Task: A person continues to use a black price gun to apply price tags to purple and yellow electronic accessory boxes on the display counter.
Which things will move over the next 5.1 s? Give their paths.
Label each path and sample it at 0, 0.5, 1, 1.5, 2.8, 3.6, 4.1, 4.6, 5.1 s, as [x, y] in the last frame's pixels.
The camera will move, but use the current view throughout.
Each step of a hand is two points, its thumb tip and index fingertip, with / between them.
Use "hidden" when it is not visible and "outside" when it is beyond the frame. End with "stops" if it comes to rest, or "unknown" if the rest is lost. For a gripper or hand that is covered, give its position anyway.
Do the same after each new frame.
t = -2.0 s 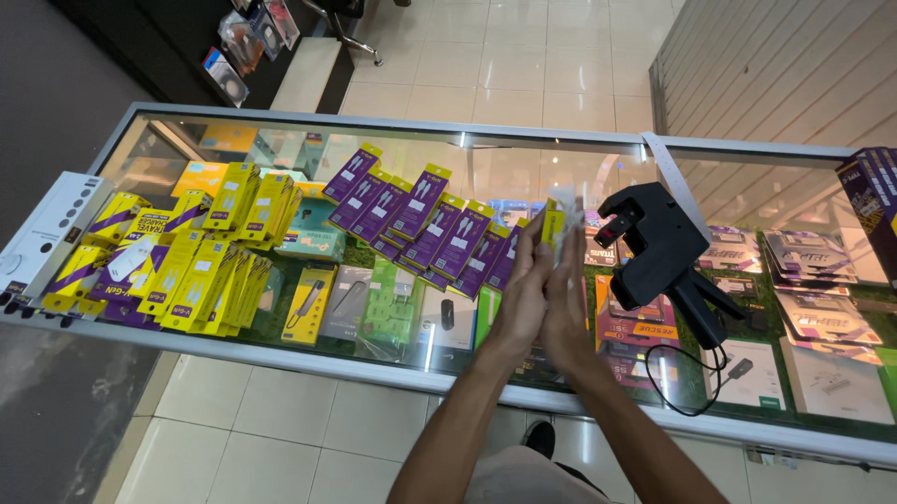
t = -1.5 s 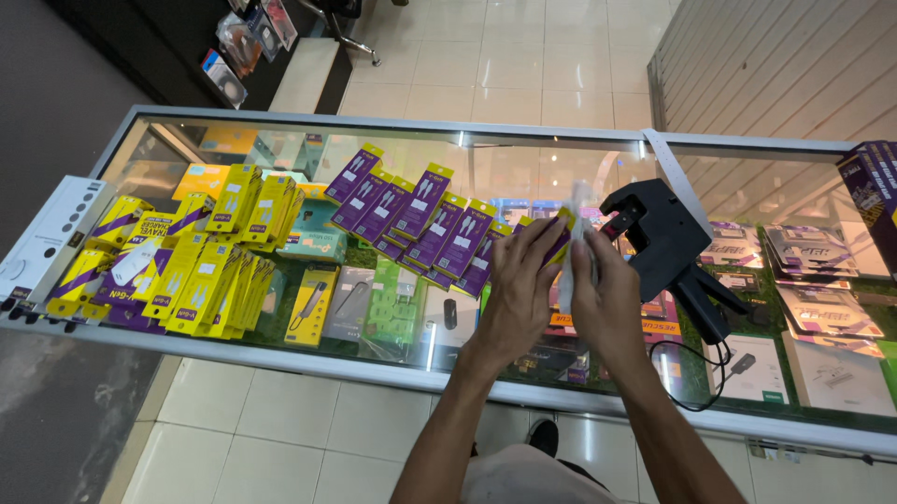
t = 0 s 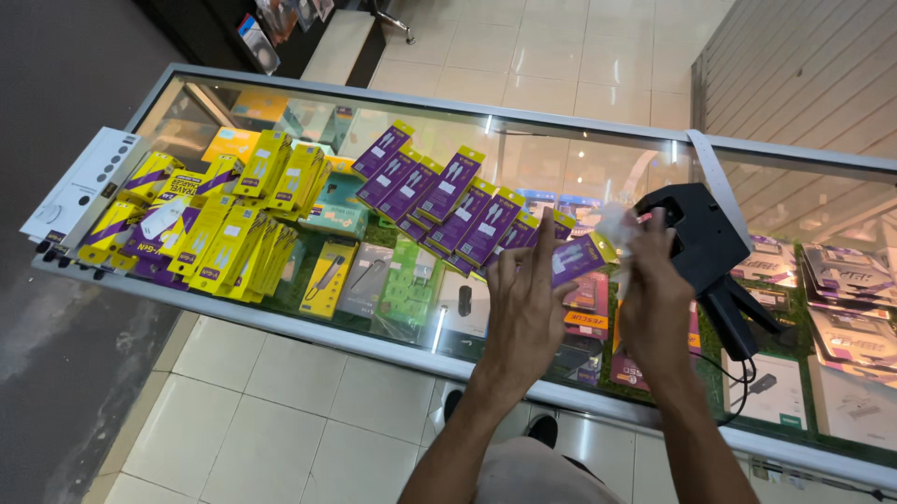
white wiping tissue: [617, 231] [610, 281] [592, 324] [513, 330] [549, 266] [657, 249] [602, 281] [609, 267] [610, 251]
purple and yellow cable box: [577, 258] [572, 268] [578, 311] [498, 269] [293, 262] stops
purple and yellow cable box: [556, 228] [556, 228] [556, 228] [556, 228] [556, 228] [589, 250] [597, 238] [594, 245] [568, 258]
left hand: [570, 281]/[544, 214] [553, 285]/[572, 249] [526, 321]/[587, 289] [451, 310]/[482, 258] [360, 258]/[344, 234] [597, 265]/[580, 237] [610, 249]/[601, 233] [587, 266]/[571, 220] [578, 270]/[536, 205]
right hand: [636, 262]/[615, 231] [621, 285]/[614, 264] [620, 275]/[584, 271] [490, 292]/[500, 242] [548, 262]/[557, 236] [663, 244]/[687, 208] [586, 294]/[590, 265] [624, 269]/[610, 229] [632, 269]/[619, 230]

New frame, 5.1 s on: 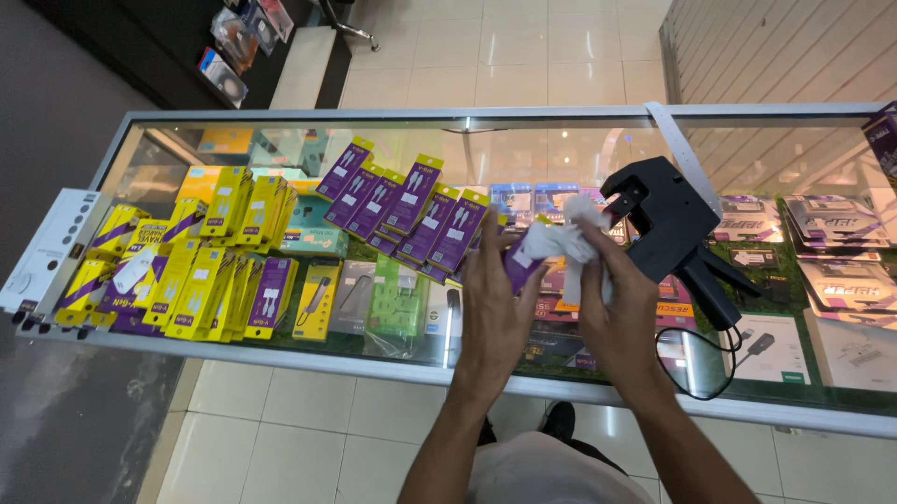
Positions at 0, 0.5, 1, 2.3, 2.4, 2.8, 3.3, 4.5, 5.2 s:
white wiping tissue: [570, 242] [531, 256] [546, 237] [568, 236] [554, 265] [487, 268] [425, 311] [509, 222] [523, 239]
purple and yellow cable box: [526, 258] [521, 280] [532, 274] [539, 268] [532, 294] [448, 272] [378, 275] [255, 290] [255, 290]
purple and yellow cable box: [413, 193] [413, 193] [413, 193] [413, 193] [413, 193] [413, 193] [413, 193] [413, 193] [497, 198]
left hand: [543, 266]/[491, 207] [528, 302]/[482, 230] [534, 300]/[491, 231] [510, 295]/[503, 220] [497, 310]/[511, 237] [421, 276]/[405, 235] [394, 284]/[365, 253] [412, 220]/[387, 190] [507, 234]/[468, 183]
right hand: [594, 258]/[577, 220] [559, 292]/[528, 285] [568, 272]/[536, 243] [591, 270]/[578, 236] [581, 264]/[543, 255] [472, 289]/[492, 265] [423, 343]/[419, 307] [518, 214]/[527, 193] [516, 261]/[522, 216]

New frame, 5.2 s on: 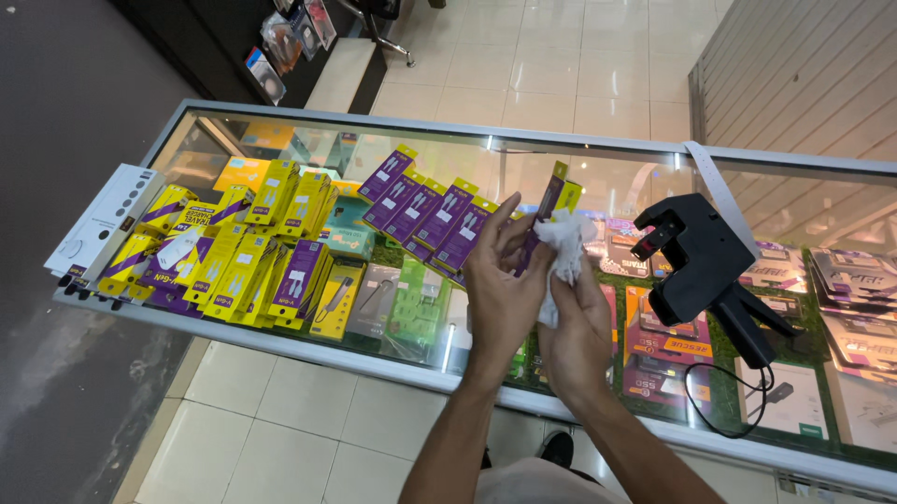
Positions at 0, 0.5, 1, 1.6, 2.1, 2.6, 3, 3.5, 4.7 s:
white wiping tissue: [562, 255] [626, 234] [603, 277] [630, 254] [585, 227] [623, 242] [568, 291] [478, 295] [555, 273]
purple and yellow cable box: [542, 213] [585, 237] [572, 251] [535, 248] [554, 271] [567, 280] [542, 292] [444, 266] [289, 270]
left hand: [553, 247]/[518, 195] [602, 264]/[545, 214] [559, 273]/[536, 215] [534, 274]/[494, 209] [566, 282]/[520, 213] [554, 300]/[539, 222] [518, 288]/[542, 245] [454, 289]/[432, 250] [427, 254]/[415, 233]
right hand: [553, 275]/[562, 233] [621, 251]/[583, 229] [608, 256]/[583, 262] [634, 269]/[623, 228] [586, 252]/[570, 232] [631, 247]/[623, 235] [566, 290]/[551, 274] [453, 319]/[477, 299] [561, 267]/[561, 255]

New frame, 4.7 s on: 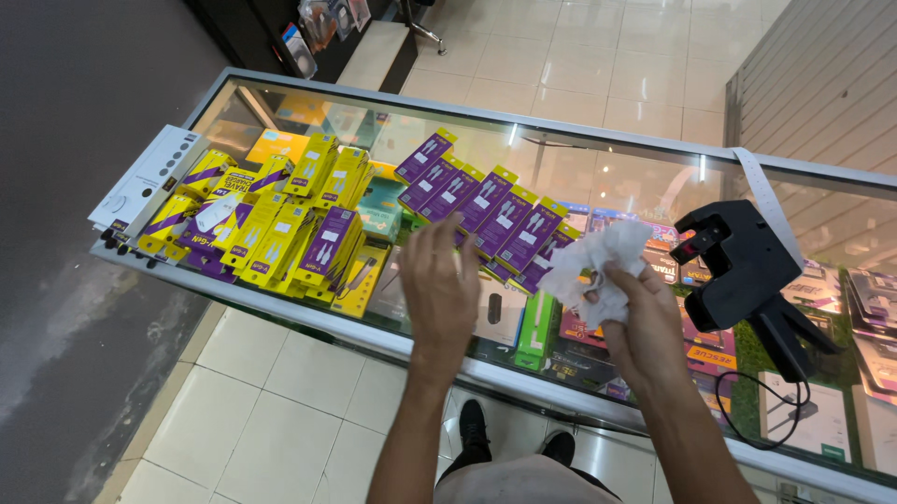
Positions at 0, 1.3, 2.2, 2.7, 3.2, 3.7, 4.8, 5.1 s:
white wiping tissue: [596, 269] [599, 229] [661, 238] [650, 279] [661, 228] [603, 309] [553, 297] [553, 301]
purple and yellow cable box: [530, 234] [628, 250] [626, 233] [596, 233] [621, 253] [569, 300] [338, 226] [325, 227]
left hand: [468, 239]/[458, 217] [609, 270]/[585, 203] [604, 265]/[570, 200] [586, 259]/[539, 195] [620, 279]/[568, 211] [548, 303]/[578, 244] [348, 250]/[307, 205] [340, 258]/[306, 214]
right hand: [603, 263]/[603, 252] [614, 259]/[594, 243] [655, 256]/[659, 234] [648, 296]/[654, 273] [616, 268]/[630, 240] [605, 314]/[604, 334] [537, 286]/[529, 301] [539, 292]/[533, 306]

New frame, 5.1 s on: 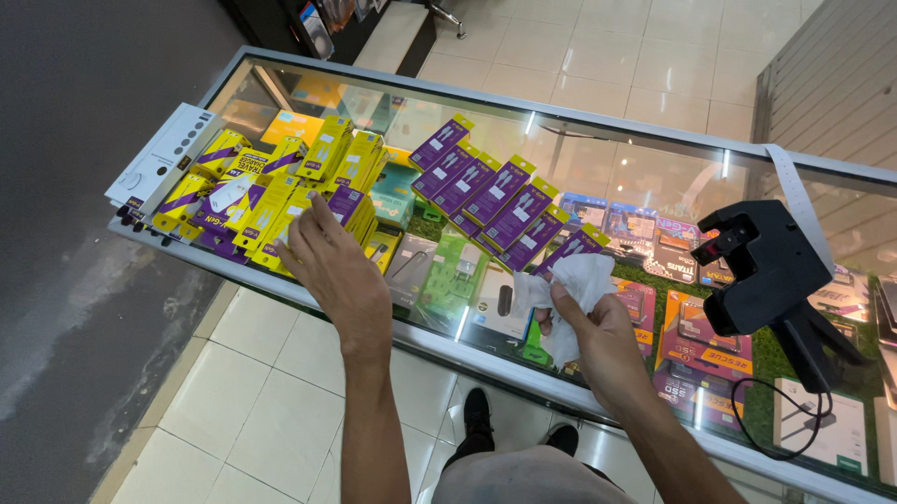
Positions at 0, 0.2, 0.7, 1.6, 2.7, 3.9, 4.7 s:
white wiping tissue: [568, 297] [583, 301] [641, 289] [660, 268] [736, 245] [638, 268] [710, 276]
purple and yellow cable box: [519, 214] [519, 214] [531, 214] [638, 240] [681, 266] [678, 265] [636, 282]
left hand: [352, 244]/[319, 197] [412, 220]/[385, 187] [537, 243]/[525, 220] [649, 261]/[587, 214] [695, 290]/[615, 215] [640, 303]/[601, 230] [610, 318]/[579, 207]
right hand: [553, 287]/[546, 301] [590, 279]/[563, 292] [648, 294]/[633, 266] [634, 293]/[635, 281] [698, 266]/[708, 245] [663, 299]/[638, 256] [748, 273]/[714, 250]

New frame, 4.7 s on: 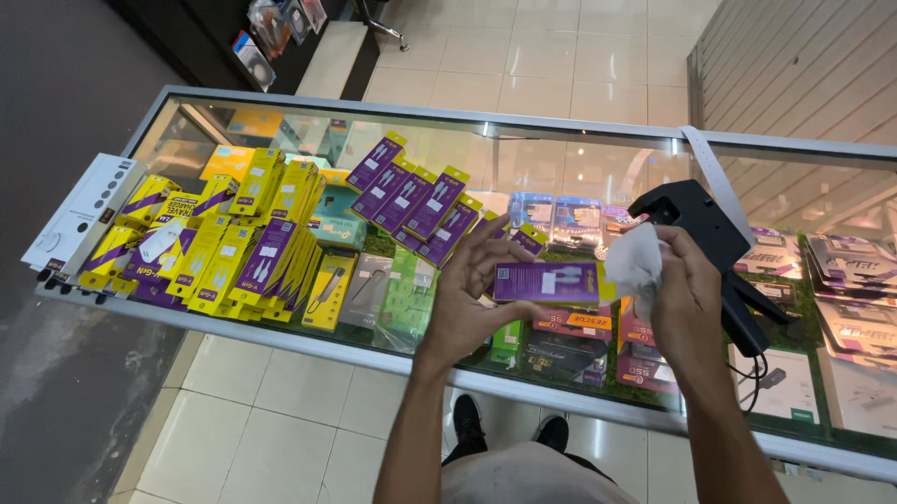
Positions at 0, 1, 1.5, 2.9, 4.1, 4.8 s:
white wiping tissue: [634, 262] [468, 322] [510, 275] [554, 246] [622, 274] [624, 262]
purple and yellow cable box: [552, 281] [329, 287] [313, 269] [321, 282] stops
purple and yellow cable box: [523, 245] [523, 245] hidden [542, 269] [545, 249] [571, 257]
left hand: [543, 316]/[501, 213] [365, 288]/[321, 268] [340, 277]/[330, 272] [549, 286]/[505, 225] [553, 277]/[492, 212] [579, 291]/[510, 228]
right hand: [666, 254]/[634, 236] [438, 335]/[442, 291] [514, 294]/[505, 241] [592, 260]/[558, 224] [629, 286]/[617, 250] [593, 272]/[595, 243]

